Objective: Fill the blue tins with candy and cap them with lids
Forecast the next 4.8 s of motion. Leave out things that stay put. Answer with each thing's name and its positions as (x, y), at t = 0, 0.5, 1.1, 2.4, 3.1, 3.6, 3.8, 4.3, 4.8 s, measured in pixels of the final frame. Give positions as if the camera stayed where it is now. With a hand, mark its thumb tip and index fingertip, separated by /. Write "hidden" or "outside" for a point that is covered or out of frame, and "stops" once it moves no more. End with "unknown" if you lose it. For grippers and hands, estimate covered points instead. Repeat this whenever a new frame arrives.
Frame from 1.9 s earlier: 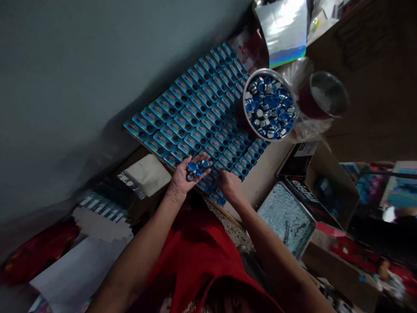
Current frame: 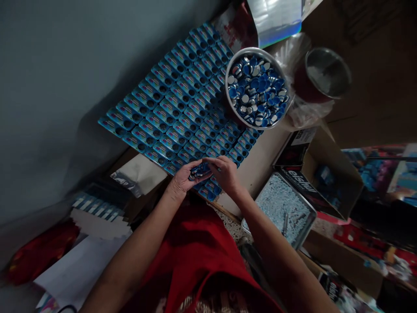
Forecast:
handful of small blue and silver tins: (199, 171) (185, 165) (191, 170) (177, 177) (156, 181) (162, 182) (165, 182) (152, 181) (162, 183)
left hand: (201, 162)/(204, 160) (184, 156)/(191, 153) (193, 160)/(198, 157) (177, 168)/(181, 162) (154, 170)/(162, 164) (161, 171)/(167, 166) (164, 173)/(169, 166) (150, 169)/(159, 163) (161, 173)/(167, 167)
right hand: (210, 164)/(205, 163) (217, 166)/(215, 165) (204, 163)/(200, 159) (182, 169)/(181, 170) (195, 159)/(196, 152) (171, 170)/(169, 170) (180, 165)/(180, 165) (189, 164)/(191, 159) (167, 175)/(166, 175)

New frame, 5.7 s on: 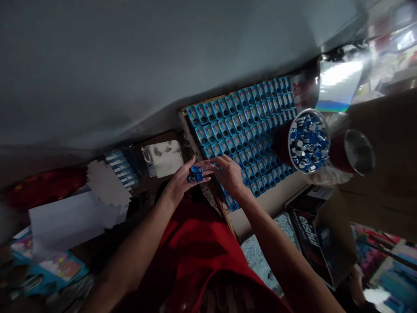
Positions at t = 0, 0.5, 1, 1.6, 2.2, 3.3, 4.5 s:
handful of small blue and silver tins: (195, 175) (201, 176) (207, 168) (211, 178) (205, 176) (198, 178) (186, 172)
left hand: (195, 159)/(208, 164) (204, 164)/(212, 164) (208, 158)/(216, 155) (210, 162)/(220, 165) (201, 156)/(213, 157) (195, 161)/(206, 160) (180, 151)/(196, 148)
right hand: (213, 170)/(210, 166) (234, 162)/(234, 160) (234, 152)/(237, 143) (229, 166)/(225, 163) (226, 153)/(227, 151) (218, 157)/(218, 155) (202, 158)/(200, 158)

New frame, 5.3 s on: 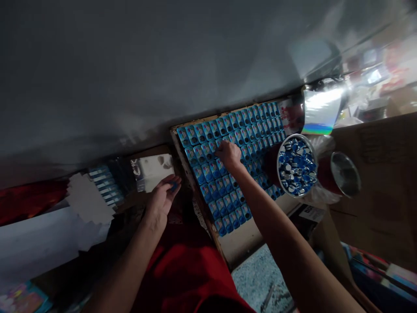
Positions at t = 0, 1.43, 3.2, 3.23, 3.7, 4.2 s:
left hand: (173, 184)/(172, 177) (217, 151)/(216, 140) (317, 145)/(318, 148) (318, 146)/(319, 149) (318, 149)/(321, 151) unknown
right hand: (217, 151)/(218, 150) (218, 149)/(222, 151) (361, 157)/(356, 157) (362, 159)/(356, 159) (330, 174)/(329, 169) (328, 175)/(324, 170)

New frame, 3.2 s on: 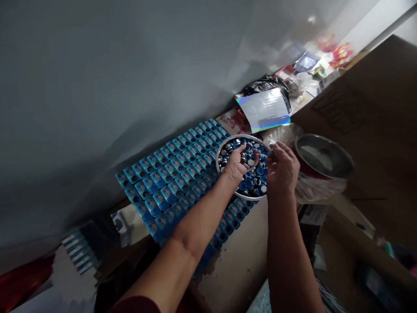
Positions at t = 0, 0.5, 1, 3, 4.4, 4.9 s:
handful of small blue and silver tins: (248, 160) (245, 162) hidden (135, 220) (104, 243) (108, 229)
right hand: (274, 144)/(275, 146) (265, 170)/(267, 164) (267, 170)/(267, 166) (133, 197)/(139, 193) (100, 230)/(109, 219) (109, 215)/(116, 213)

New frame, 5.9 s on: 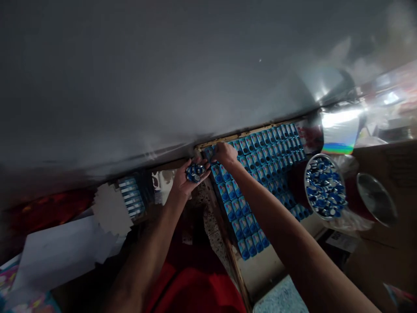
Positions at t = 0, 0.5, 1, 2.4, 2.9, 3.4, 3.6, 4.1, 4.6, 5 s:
handful of small blue and silver tins: (195, 172) (202, 176) (204, 170) (208, 161) (214, 168) (220, 174) (220, 170) (225, 174) (234, 172) (237, 164)
left hand: (192, 162)/(197, 161) (198, 165)/(205, 161) (198, 160)/(204, 156) (201, 152)/(208, 147) unknown
right hand: (214, 161)/(215, 155) (202, 185)/(201, 183) (226, 160)/(222, 157) (230, 156)/(230, 154) (225, 161)/(221, 160) (241, 166)/(239, 164) (239, 155)/(237, 153) (237, 153)/(234, 149) (242, 160)/(238, 159) (242, 151)/(241, 148)

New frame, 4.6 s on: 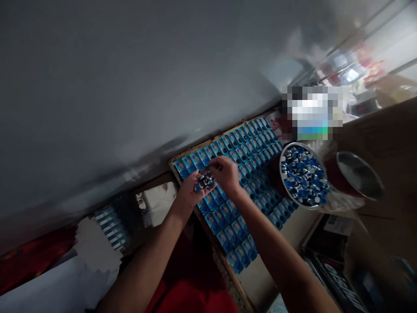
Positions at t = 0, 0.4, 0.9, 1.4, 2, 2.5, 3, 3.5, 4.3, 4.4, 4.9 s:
handful of small blue and silver tins: (205, 181) (208, 171) (207, 179) (214, 180) (224, 162) (227, 162) (222, 165) (220, 163) (217, 165) (216, 165) (215, 175)
left hand: (200, 171)/(206, 168) (200, 161)/(208, 160) (205, 168)/(209, 168) (211, 165)/(219, 167) (216, 153)/(226, 152) (219, 154)/(226, 153) (218, 155)/(225, 154) (214, 153)/(222, 152) (212, 154)/(220, 153) (211, 153)/(219, 153) (215, 163)/(219, 163)
right hand: (212, 166)/(208, 166) (215, 155)/(214, 152) (209, 171)/(204, 170) (213, 171)/(216, 171) (239, 143)/(238, 142) (233, 145)/(233, 142) (234, 144)/(231, 144) (229, 145)/(231, 143) (226, 150)/(227, 147) (226, 150)/(228, 146) (221, 174)/(217, 168)

